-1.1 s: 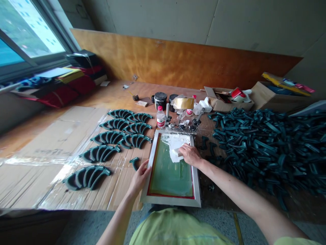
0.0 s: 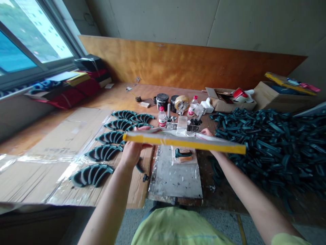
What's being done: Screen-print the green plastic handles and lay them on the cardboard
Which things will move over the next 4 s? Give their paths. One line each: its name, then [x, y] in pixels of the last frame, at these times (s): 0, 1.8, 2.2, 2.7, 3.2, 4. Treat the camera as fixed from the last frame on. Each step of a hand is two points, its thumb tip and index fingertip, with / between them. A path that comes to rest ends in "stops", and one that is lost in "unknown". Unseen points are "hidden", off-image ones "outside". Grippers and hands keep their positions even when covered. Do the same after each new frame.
hinged screen-printing frame: [181, 138] [177, 159] [174, 168] [173, 168] [175, 167] [183, 124]
small wooden squeegee: [182, 122] [182, 122] [181, 138] [181, 150] [183, 130] hidden
left hand: [138, 128]/[149, 131] [142, 145]/[150, 148] [153, 166]/[150, 160] [152, 166]/[151, 161] [148, 158]/[149, 155] [161, 169]/[167, 176]
right hand: [198, 134]/[198, 132] [199, 145]/[197, 140] [181, 142]/[180, 139] [186, 152]/[182, 154] [185, 132]/[183, 122] [172, 176]/[171, 173]

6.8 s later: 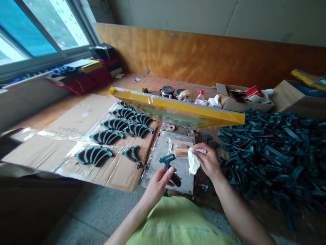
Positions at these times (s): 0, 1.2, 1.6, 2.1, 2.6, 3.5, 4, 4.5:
white wiping cloth: [194, 160] [177, 161] [187, 149] [176, 154] [170, 162] [230, 156] [249, 160] [242, 149]
green plastic handle: [169, 167] [170, 167] [169, 166] [170, 165] [165, 167] [203, 169] [214, 158] [220, 133]
left hand: [173, 167]/[176, 172] [179, 174]/[172, 179] [180, 171]/[177, 171] [182, 173]/[179, 178] [180, 174]/[176, 176] [211, 178]/[208, 176] [216, 152]/[212, 153] [220, 139]/[217, 139]
right hand: [191, 151]/[193, 149] [173, 157]/[173, 158] [180, 147]/[183, 149] [173, 151]/[175, 152] [173, 166]/[167, 157] [227, 154]/[228, 154] [247, 154]/[244, 155] [241, 147]/[241, 147]

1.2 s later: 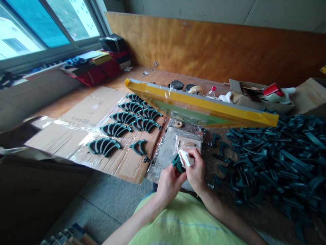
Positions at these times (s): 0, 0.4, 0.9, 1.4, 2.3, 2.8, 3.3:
white wiping cloth: [186, 159] [196, 148] [185, 151] [178, 159] [241, 159] [262, 164] [255, 151]
green plastic handle: [178, 164] [177, 164] [178, 163] [173, 164] [211, 169] [222, 158] [230, 133]
left hand: [187, 172]/[180, 177] [189, 170]/[185, 169] [190, 172]/[186, 176] [189, 172]/[184, 174] [220, 179]/[216, 176] [225, 152]/[220, 153] [229, 139]/[226, 139]
right hand: [182, 155]/[182, 155] [189, 145]/[192, 147] [182, 149]/[184, 150] [182, 163]/[176, 154] [238, 156]/[239, 156] [260, 158]/[256, 158] [255, 149]/[254, 149]

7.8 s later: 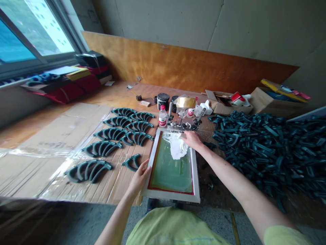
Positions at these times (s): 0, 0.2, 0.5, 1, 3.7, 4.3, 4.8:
hinged screen-printing frame: [172, 165] [172, 165] [172, 165] [173, 166] [177, 158] [172, 165] [172, 166]
small wooden squeegee: [183, 136] [182, 141] [185, 152] [183, 145] [184, 126] [181, 148] [182, 155]
left hand: [151, 166]/[149, 161] [151, 166]/[149, 161] [151, 166]/[149, 162] [151, 166]/[149, 161] [143, 147]/[149, 149] [151, 165]/[149, 160] [150, 164]/[149, 160]
right hand: [183, 139]/[183, 137] [185, 144]/[183, 144] [189, 154]/[185, 156] [183, 148]/[179, 145] unknown

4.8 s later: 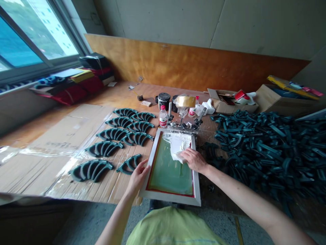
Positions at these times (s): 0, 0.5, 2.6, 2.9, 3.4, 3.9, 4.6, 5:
hinged screen-printing frame: [172, 167] [178, 151] [180, 151] [172, 167] [171, 164] [171, 164] [177, 154] [191, 120]
small wooden squeegee: [181, 156] [182, 125] [182, 125] [180, 132] [180, 143] [179, 148] [184, 126] [184, 126]
left hand: [150, 165]/[148, 161] [139, 139]/[147, 141] [138, 139]/[147, 140] [150, 165]/[146, 159] [150, 166]/[150, 162] [150, 165]/[150, 163] [138, 140]/[148, 142] [156, 136]/[159, 139]
right hand: [184, 155]/[180, 156] [197, 130]/[196, 126] [198, 146]/[194, 141] [182, 136]/[180, 128] [184, 146]/[182, 145] [184, 150]/[180, 151] [198, 131]/[198, 129] [186, 155]/[186, 154]

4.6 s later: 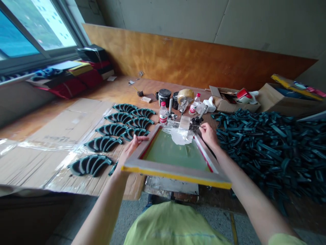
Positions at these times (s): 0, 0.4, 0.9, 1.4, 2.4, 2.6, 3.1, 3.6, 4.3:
hinged screen-printing frame: [177, 152] [192, 117] [192, 117] [192, 117] [192, 117] [192, 117] [192, 117] [177, 153] [170, 161]
small wooden squeegee: [184, 123] [184, 123] [184, 123] [184, 123] [184, 123] [184, 123] [184, 123] [184, 123] [180, 147]
green plastic handle: [128, 162] [128, 162] [128, 162] [128, 162] [137, 150] [134, 149] hidden hidden [134, 150]
green plastic handle: [122, 166] [122, 166] [122, 166] [122, 166] [132, 149] [129, 148] hidden hidden [129, 150]
green plastic handle: [117, 172] [117, 172] [117, 172] [117, 172] [126, 150] [123, 149] stops
green plastic handle: hidden [181, 150] [122, 179] [121, 169] [120, 152] [117, 152] stops
green plastic handle: hidden hidden hidden [216, 166] [214, 159] [194, 154] [179, 150] hidden hidden
green plastic handle: [135, 158] [135, 158] [135, 158] [135, 158] [144, 150] [140, 149] stops
left hand: [137, 137]/[147, 139] [156, 133]/[159, 136] [123, 177]/[132, 177] unknown
right hand: [199, 129]/[198, 127] [185, 153]/[185, 152] [204, 161]/[199, 159] [219, 165]/[214, 163] [214, 161]/[213, 159] [196, 156]/[194, 154] [179, 154]/[177, 147] unknown

